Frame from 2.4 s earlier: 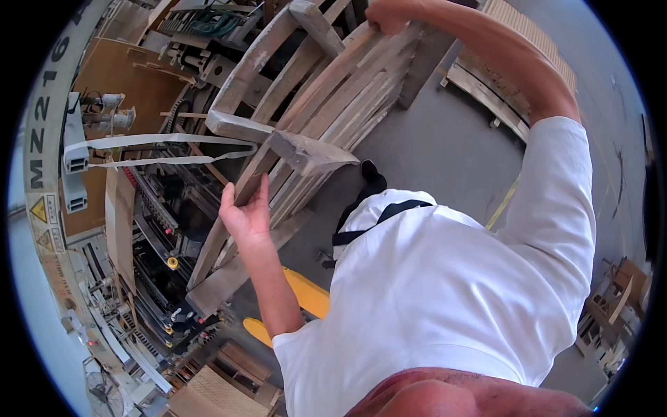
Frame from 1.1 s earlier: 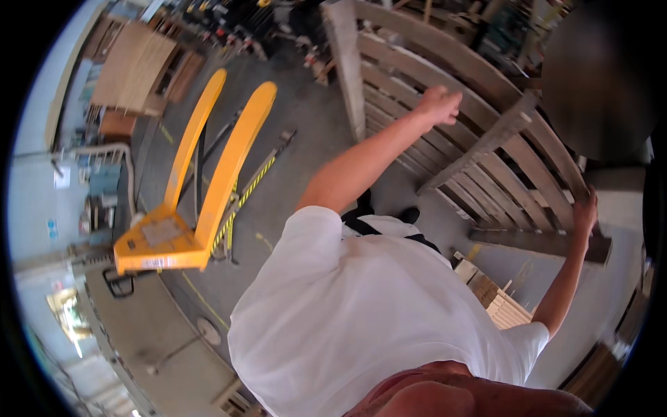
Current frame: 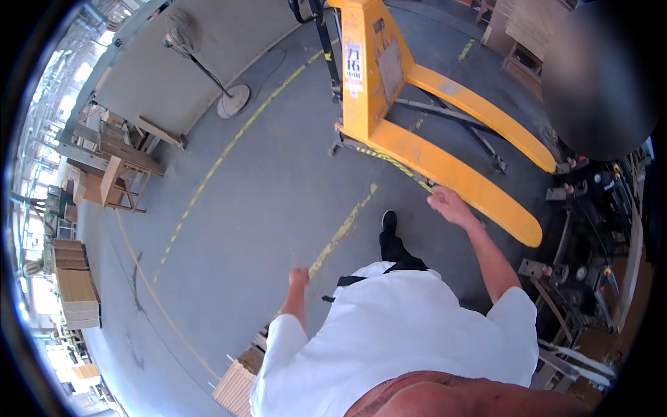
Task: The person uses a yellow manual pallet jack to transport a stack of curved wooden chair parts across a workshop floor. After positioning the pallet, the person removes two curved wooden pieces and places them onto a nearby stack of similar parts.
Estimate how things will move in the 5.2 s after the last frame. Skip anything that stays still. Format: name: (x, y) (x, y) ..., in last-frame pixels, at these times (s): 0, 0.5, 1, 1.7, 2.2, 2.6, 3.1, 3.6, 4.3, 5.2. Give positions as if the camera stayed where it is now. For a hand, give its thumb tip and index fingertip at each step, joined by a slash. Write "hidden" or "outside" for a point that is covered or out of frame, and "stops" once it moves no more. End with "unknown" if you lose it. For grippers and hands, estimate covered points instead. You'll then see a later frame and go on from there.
yellow manual pallet jack: (401, 109) (401, 109) (399, 96) (391, 81) (400, 103) (395, 103) (389, 105) (364, 112) (292, 122) (182, 166)
left hand: (308, 272)/(304, 273) (314, 266)/(317, 267) (235, 227)/(239, 228) (216, 95)/(216, 92) (229, 68)/(235, 64) (227, 99)/(235, 94) (218, 102)/(224, 100) (196, 120)/(201, 116) (155, 157)/(160, 152) (110, 189)/(110, 184)
right hand: (428, 201)/(431, 192) outside/(338, 9) outside (262, 9)/(265, 11) (223, 89)/(228, 90) (227, 120)/(231, 121) (214, 127)/(219, 128) (194, 144)/(198, 144) (156, 179)/(158, 179) (111, 203)/(112, 204)

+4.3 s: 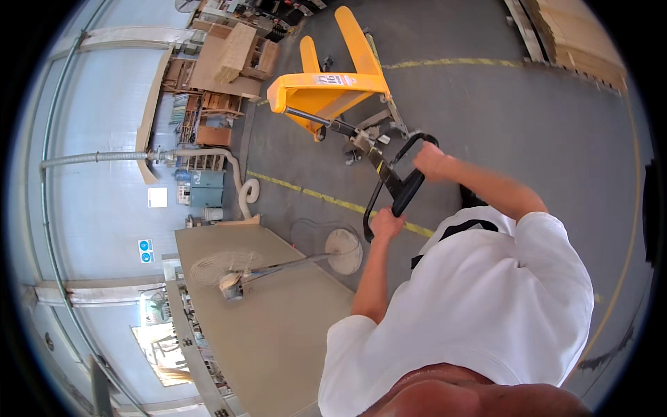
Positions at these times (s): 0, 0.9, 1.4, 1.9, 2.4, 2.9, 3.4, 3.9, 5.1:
yellow manual pallet jack: (333, 89) (449, 187) (585, 232) hidden hidden hidden hidden hidden hidden
left hand: (402, 220)/(392, 216) (489, 363)/(477, 365) unknown
right hand: (431, 176)/(428, 170) (524, 320)/(526, 313) (628, 322)/(628, 311) unknown

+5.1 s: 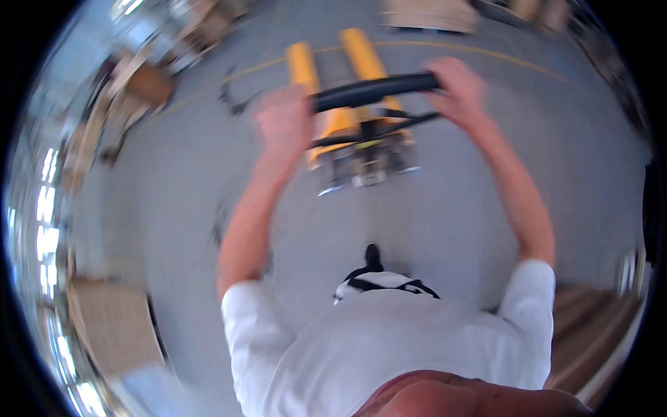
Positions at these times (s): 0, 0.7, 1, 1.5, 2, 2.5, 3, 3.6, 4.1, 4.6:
yellow manual pallet jack: (344, 115) (399, 58) (381, 50) (356, 69) (351, 65) (336, 51) (336, 60) (362, 56) (366, 57) (379, 80)
left hand: (306, 107)/(303, 105) (286, 76)/(290, 61) (298, 71)/(301, 53) (290, 111)/(280, 106) (272, 109)/(269, 109) (267, 114)/(258, 115) (340, 140)/(330, 147) (309, 144)/(314, 146) (301, 128)/(294, 124) (278, 112)/(273, 114)
right hand: (429, 87)/(428, 69) (404, 43)/(407, 35) (412, 38)/(413, 31) (404, 51)/(407, 49) (369, 66)/(384, 89) (410, 62)/(391, 66) (381, 46)/(369, 39) (323, 48)/(316, 45) (326, 39)/(316, 34) (341, 41)/(334, 32)

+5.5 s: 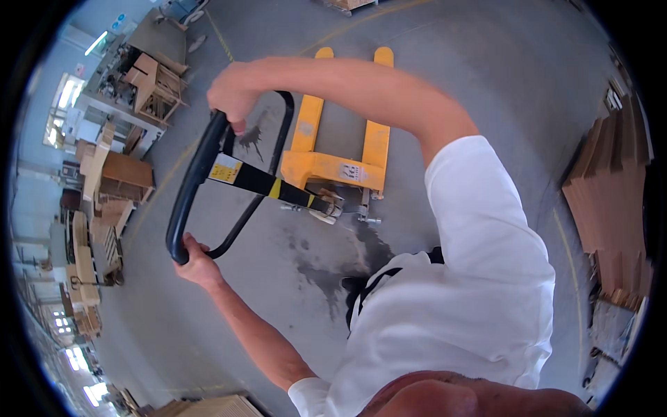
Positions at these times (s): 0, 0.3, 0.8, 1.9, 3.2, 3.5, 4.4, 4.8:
yellow manual pallet jack: (336, 165) (346, 176) (365, 187) (333, 204) (360, 238) (376, 241) (401, 247) (434, 272)
left hand: (186, 236)/(187, 237) (191, 206)/(192, 208) (193, 182)/(192, 185) (281, 96)/(281, 95) (422, 237)/(422, 230) (436, 236)/(432, 229) (436, 243)/(431, 236) (430, 245)/(428, 243)
right hand: (237, 131)/(233, 113) (259, 129)/(259, 111) (261, 142)/(263, 131) (284, 188)/(289, 178) (379, 312)/(391, 313) (416, 317)/(426, 317) (489, 276)/(494, 267) (488, 277)/(490, 270)

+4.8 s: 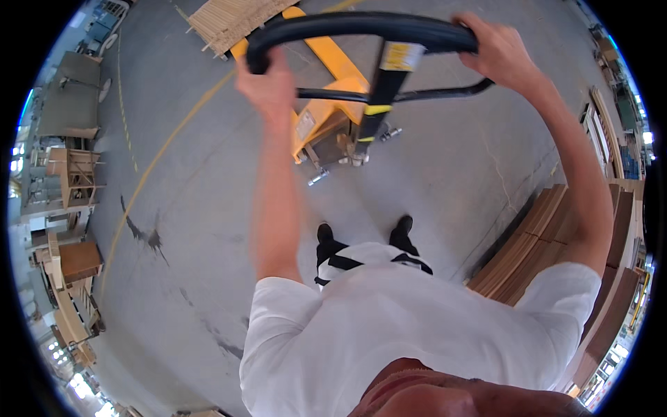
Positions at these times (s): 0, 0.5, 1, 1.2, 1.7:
yellow manual pallet jack: (328, 104) (373, 78) (371, 95) (411, 141) (414, 233)
left hand: (275, 44)/(268, 46) (235, 98)/(235, 108) (270, 163)/(265, 154) (291, 226)/(284, 227) (370, 317)/(357, 312)
right hand: (466, 52)/(454, 23) (454, 43)/(431, 17) (505, 103)/(490, 83) (526, 199)/(514, 187) (493, 296)/(488, 288)

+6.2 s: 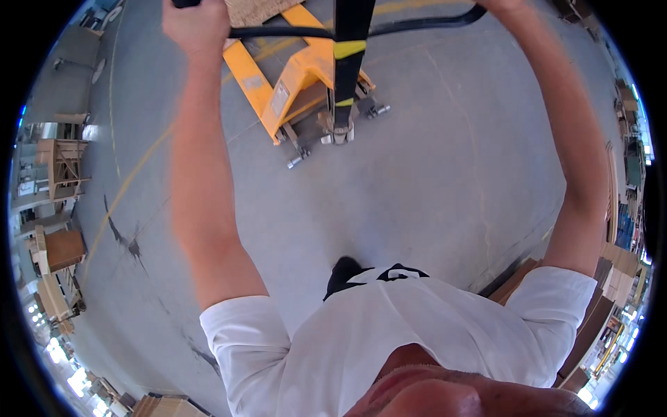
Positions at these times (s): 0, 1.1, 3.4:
yellow manual pallet jack: (297, 78) (250, 66) (411, 43)

